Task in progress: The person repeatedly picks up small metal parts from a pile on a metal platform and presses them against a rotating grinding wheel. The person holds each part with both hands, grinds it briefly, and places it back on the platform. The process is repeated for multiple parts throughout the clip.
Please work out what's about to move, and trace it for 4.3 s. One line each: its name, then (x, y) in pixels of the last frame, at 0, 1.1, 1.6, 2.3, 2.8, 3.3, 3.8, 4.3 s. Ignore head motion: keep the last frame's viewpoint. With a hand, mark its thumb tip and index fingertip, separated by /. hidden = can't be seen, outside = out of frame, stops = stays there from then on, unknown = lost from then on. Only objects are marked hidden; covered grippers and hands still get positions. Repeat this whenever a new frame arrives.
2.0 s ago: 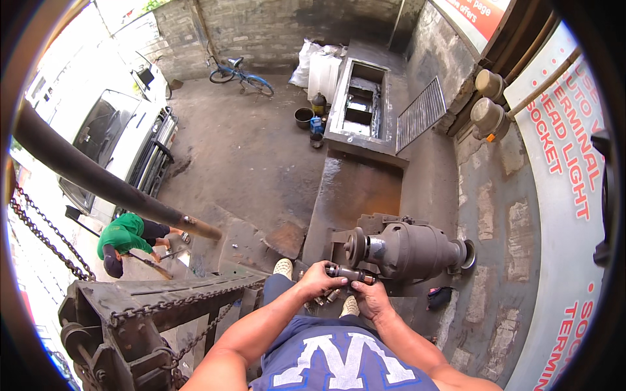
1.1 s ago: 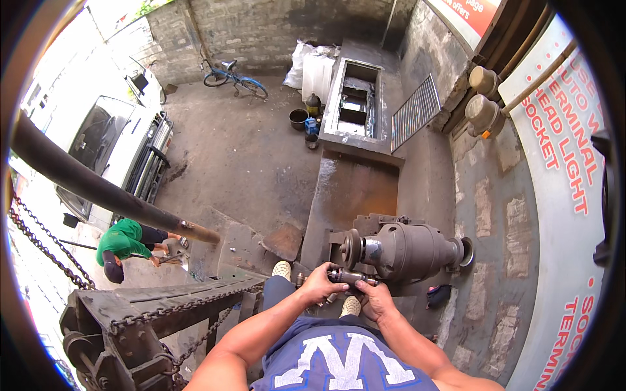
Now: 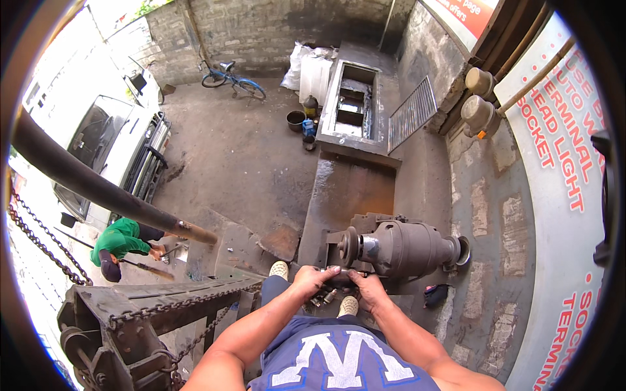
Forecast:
left hand: (338, 273)/(328, 279) (345, 280)/(337, 273) (346, 279)/(338, 278) (343, 283)/(333, 268) (341, 284)/(333, 271) (346, 280)/(335, 272) (347, 278)/(336, 275) (343, 282)/(333, 267)

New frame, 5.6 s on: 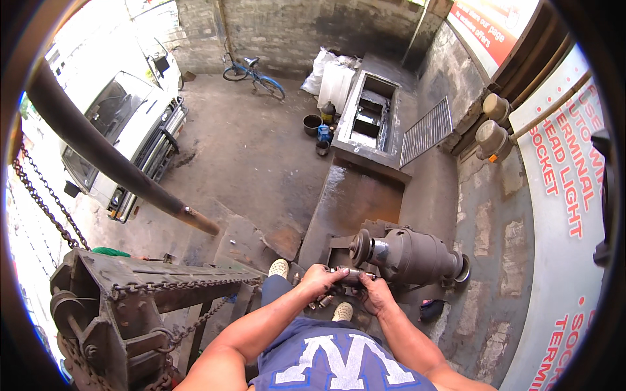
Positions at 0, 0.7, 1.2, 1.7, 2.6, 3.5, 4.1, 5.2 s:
small metal motor armature: (351, 275) (352, 275) (355, 273) (363, 269) (352, 275) (355, 276) (357, 277) (358, 271)
left hand: (344, 277)/(335, 278) (346, 285)/(339, 266) (357, 278)/(348, 275) (359, 277)/(357, 273) (348, 285)/(343, 266) (349, 283)/(343, 276) (351, 282)/(345, 280) (355, 279)/(341, 280)

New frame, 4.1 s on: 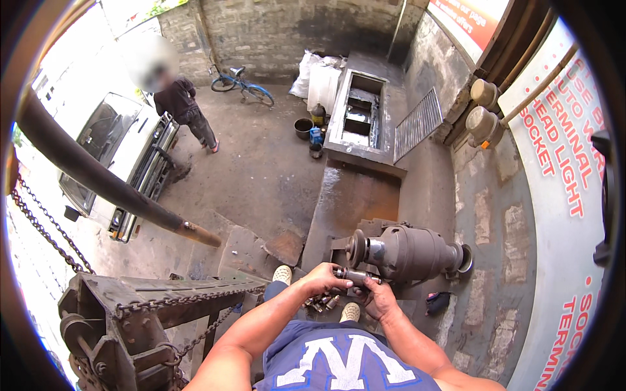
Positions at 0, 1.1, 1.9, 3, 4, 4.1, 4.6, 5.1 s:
small metal motor armature: (357, 278) (357, 272) (388, 322) (342, 333) hidden hidden hidden hidden
left hand: (351, 283)/(345, 281) (354, 281)/(341, 282) (380, 339)/(382, 329) (256, 341)/(235, 333) (251, 340)/(232, 329) (253, 342)/(231, 328) outside/(285, 385) (305, 370)/(289, 362)
right hand: (366, 277)/(360, 274) (364, 278)/(358, 272) (390, 339)/(385, 317) (334, 334)/(339, 333) (347, 324)/(356, 312) (356, 336)/(368, 325) (406, 340)/(418, 333) (419, 340)/(428, 328)

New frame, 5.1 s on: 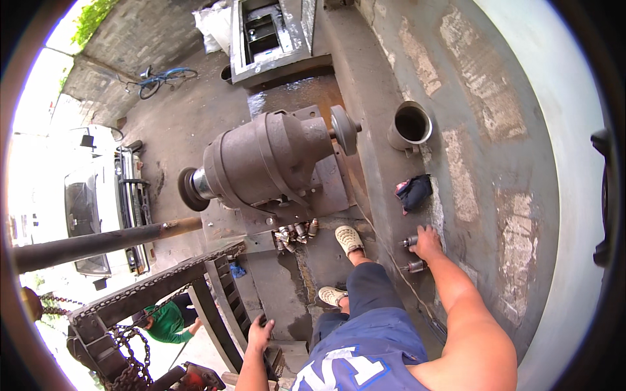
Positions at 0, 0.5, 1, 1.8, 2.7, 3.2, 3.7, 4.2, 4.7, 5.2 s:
small metal motor armature: (412, 241) (401, 232) (250, 289) (219, 242) (220, 220) stops
left hand: (275, 323)/(263, 316) (277, 319)/(265, 304) (226, 293)/(231, 268) (217, 257)/(217, 236) (210, 224)/(222, 221) (209, 233)/(214, 217) (211, 234)/(216, 216) (217, 239)/(214, 215) (215, 232)/(218, 216) (220, 235)/(214, 211)
right hand: (413, 248)/(420, 229) (404, 242)/(412, 232) (254, 307)/(257, 279) (226, 251)/(228, 234) (219, 227)/(224, 220) (219, 227)/(224, 219) (222, 225)/(225, 218) (222, 222)/(227, 216) (224, 223)/(226, 217) (228, 220)/(229, 215)

